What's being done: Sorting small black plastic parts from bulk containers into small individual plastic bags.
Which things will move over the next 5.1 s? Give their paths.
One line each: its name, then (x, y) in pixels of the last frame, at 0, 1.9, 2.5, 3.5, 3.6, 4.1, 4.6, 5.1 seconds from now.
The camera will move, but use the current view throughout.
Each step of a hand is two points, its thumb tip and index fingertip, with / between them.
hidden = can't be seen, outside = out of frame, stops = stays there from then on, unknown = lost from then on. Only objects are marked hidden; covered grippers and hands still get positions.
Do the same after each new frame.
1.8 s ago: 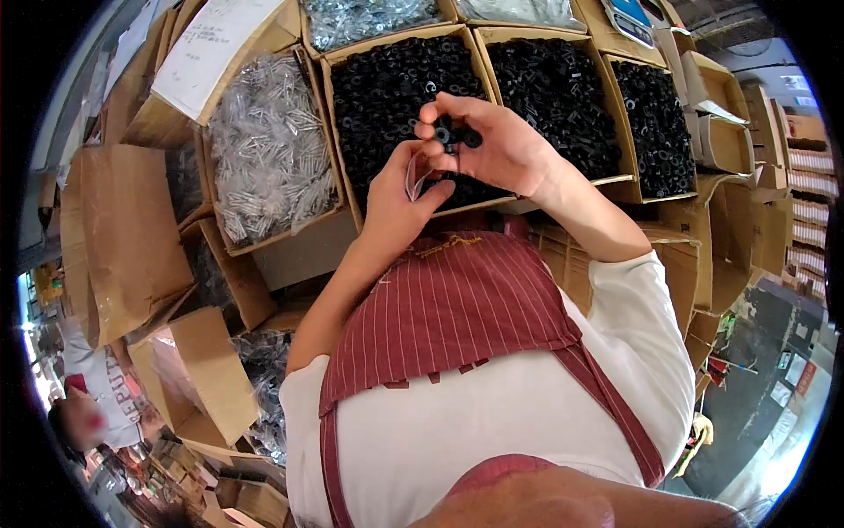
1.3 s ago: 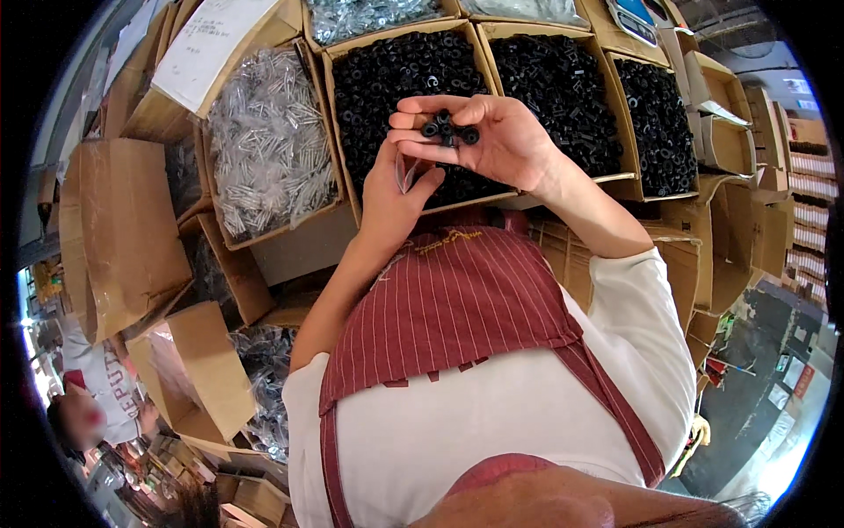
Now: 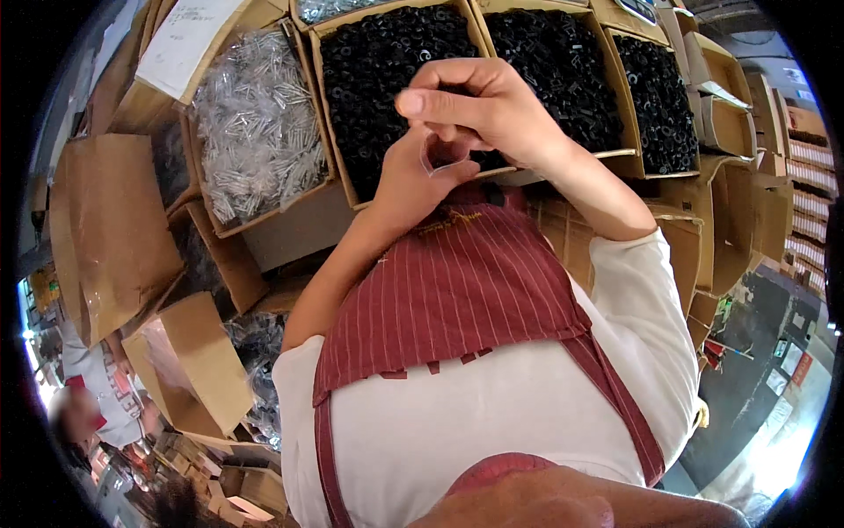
small clear zip bag: (444, 156) (409, 143) (407, 142) (406, 143) (408, 144) (409, 145) (408, 144) (459, 147)
handful of black plastic spacers: hidden hidden (556, 53) (552, 60) (553, 63) (544, 79) (531, 100) (514, 129)
left hand: (472, 165)/(457, 142) (441, 139)/(437, 113) (435, 135)/(434, 109) (435, 138)/(434, 115) (436, 140)/(435, 116) (438, 141)/(439, 120) (438, 140)/(438, 117) (487, 157)/(485, 127)
right hand: (410, 101)/(417, 128) (533, 61)/(537, 62) (589, 38)/(545, 33) (562, 68)/(535, 34) (561, 63)/(535, 35) (536, 74)/(541, 83) (550, 88)/(551, 91) (489, 139)/(475, 119)

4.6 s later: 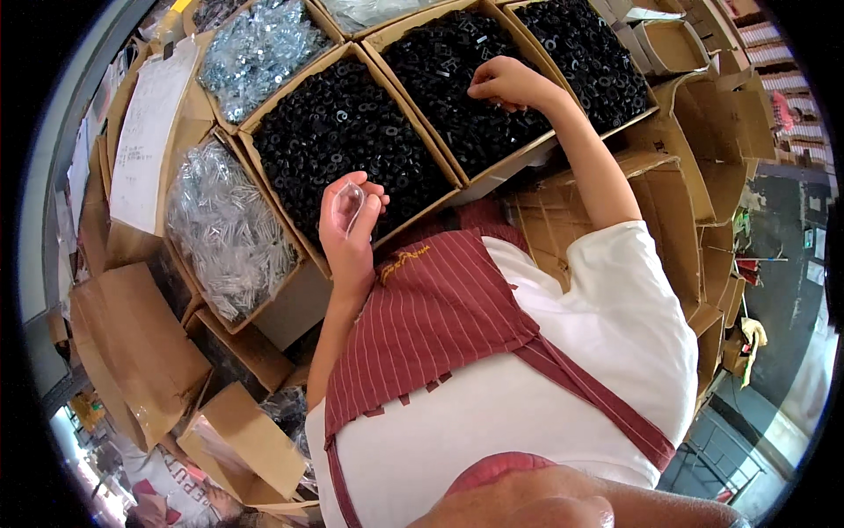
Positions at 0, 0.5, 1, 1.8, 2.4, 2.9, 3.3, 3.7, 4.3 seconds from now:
small clear zip bag: (350, 210) (393, 195) (384, 199) (378, 197) (353, 226) (370, 228) (362, 226) (378, 212) (343, 211)
handful of black plastic spacers: (436, 124) (421, 166) (377, 153) (365, 153) (374, 97) (351, 160) (368, 193) (348, 184) hidden
left hand: (373, 196)/(366, 174) (420, 194)/(409, 166) (411, 200)/(404, 180) (406, 198)/(395, 173) (304, 189)/(362, 151) (391, 217)/(399, 179) (389, 218)/(380, 173) (405, 218)/(389, 160) (374, 206)/(350, 168)
right hand: (471, 92)/(475, 93) (403, 185)/(385, 172) (356, 128)/(327, 146) (351, 131)/(320, 128) (366, 53)/(332, 77) (369, 155)/(308, 157) (369, 194)/(321, 210) (309, 168)/(283, 188) outside

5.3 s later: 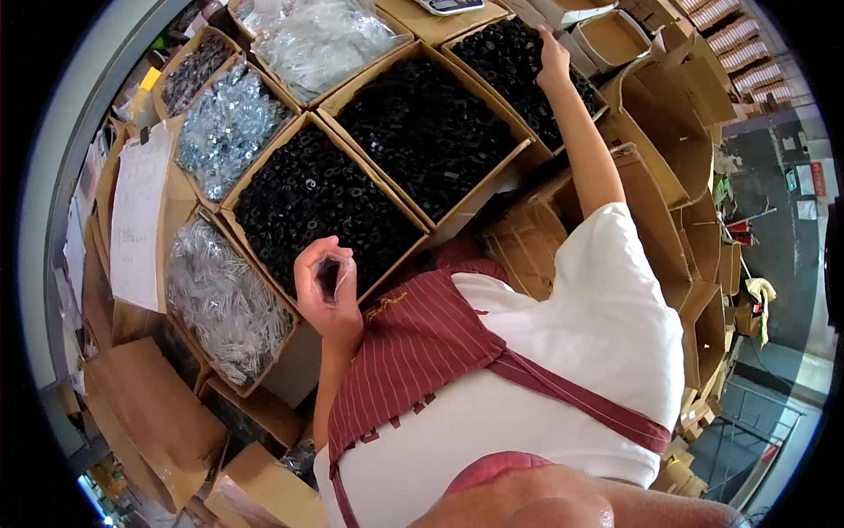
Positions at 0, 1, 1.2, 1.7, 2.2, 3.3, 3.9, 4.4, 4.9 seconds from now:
small clear zip bag: (331, 279) (334, 270) (333, 269) (333, 267) (334, 268) (362, 261) (362, 259) (348, 273) (339, 262)
handful of black plastic bushings: hidden (510, 59) (509, 57) (524, 66) (524, 78) (342, 229) (315, 256) hidden hidden
left hand: (346, 261)/(330, 237) (348, 256)/(334, 228) (348, 256)/(334, 230) (350, 254)/(335, 230) (351, 256)/(337, 230) (384, 261)/(366, 225) (385, 256)/(368, 229) (367, 263)/(342, 228) (303, 248)/(301, 244)
right hand: (542, 30)/(535, 38) (516, 56)/(494, 42) (518, 41)/(495, 41) (506, 66)/(519, 73) (505, 87)/(518, 76) (284, 178)/(307, 250) (242, 187)/(265, 280) (362, 251)/(349, 254) (338, 220)/(336, 212)

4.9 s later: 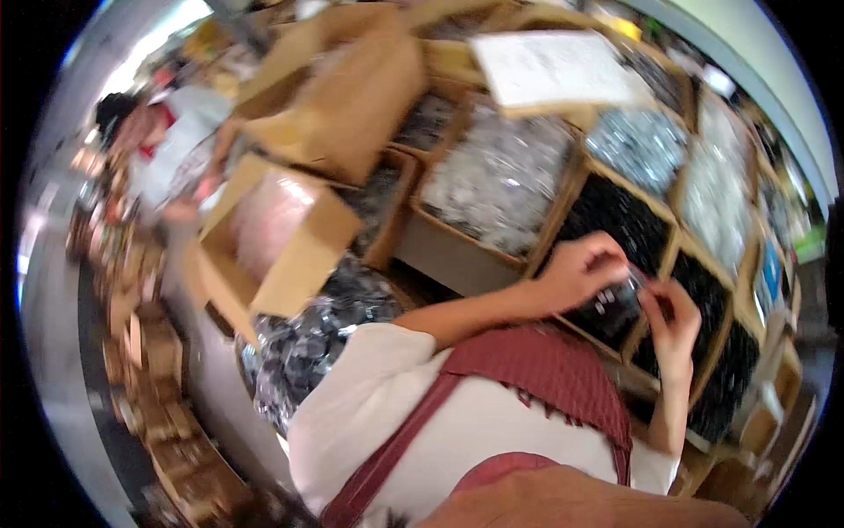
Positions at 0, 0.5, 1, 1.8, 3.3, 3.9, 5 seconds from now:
small clear zip bag: (612, 304) (622, 317) (625, 322) (698, 470) hidden hidden hidden
small clear zip bag: hidden hidden hidden hidden (553, 303) (556, 278) (566, 282)
left hand: (622, 271)/(620, 266) (631, 295)/(626, 288) (636, 296)/(633, 294) (298, 187)/(286, 182) (560, 272)/(567, 266) (570, 287)/(554, 282) (571, 286)/(588, 265)
right hand: (645, 297)/(650, 294) (639, 299)/(644, 296) (661, 333)/(665, 334) (702, 438)/(704, 429) (575, 290)/(577, 281) (585, 293)/(590, 268) (593, 312)/(585, 281)

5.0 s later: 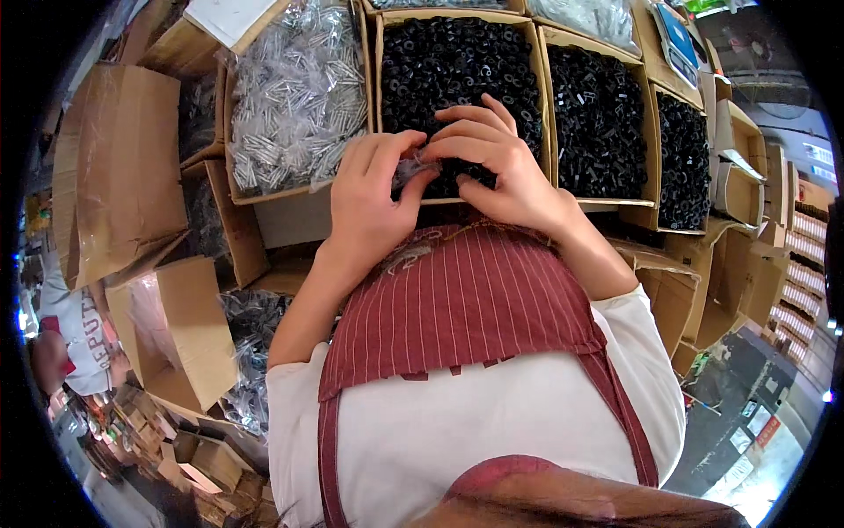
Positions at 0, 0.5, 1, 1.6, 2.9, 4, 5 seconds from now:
small clear zip bag: (413, 172) (418, 154) (413, 168) (384, 173) (396, 181) stops
handful of black plastic rings: hidden hidden hidden hidden (481, 106) (481, 109) (490, 124)
left hand: (423, 169)/(422, 137) (428, 178)/(423, 124) (407, 165)/(413, 125) (399, 169)/(388, 143) (420, 172)/(407, 138) stops
right hand: (470, 178)/(434, 155) (472, 210)/(423, 179) (450, 211)/(426, 199) (427, 114)/(445, 89) (506, 118)/(458, 79) (498, 111)/(458, 83) (491, 110)/(465, 83)

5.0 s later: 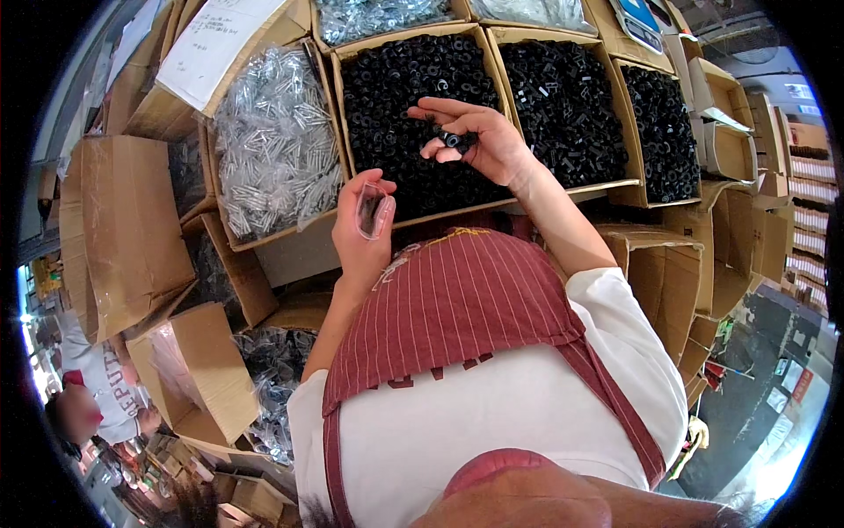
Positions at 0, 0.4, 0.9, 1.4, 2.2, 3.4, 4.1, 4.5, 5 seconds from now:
small clear zip bag: (372, 211) (371, 211) (370, 212) (373, 212) (361, 211) (387, 200) (427, 171) (442, 178) (420, 169)
handful of black plastic rings: (454, 137) (456, 131) (464, 111) (469, 122) (427, 133) (427, 146) (429, 167) hidden hidden
left hand: (390, 199)/(377, 173) (389, 199)/(378, 174) (391, 199)/(382, 174) (394, 200)/(388, 178) (381, 198)/(364, 171) (409, 193)/(390, 164) (448, 173)/(434, 139) (469, 184)/(463, 154) (445, 169)/(436, 147)
right hand: (451, 124)/(423, 102) (452, 111)/(427, 96) (479, 82)/(452, 76) (471, 93)/(446, 79) (448, 94)/(398, 107) (441, 105)/(413, 124) (444, 88)/(411, 137) (454, 68)/(413, 103) (435, 173)/(439, 156)

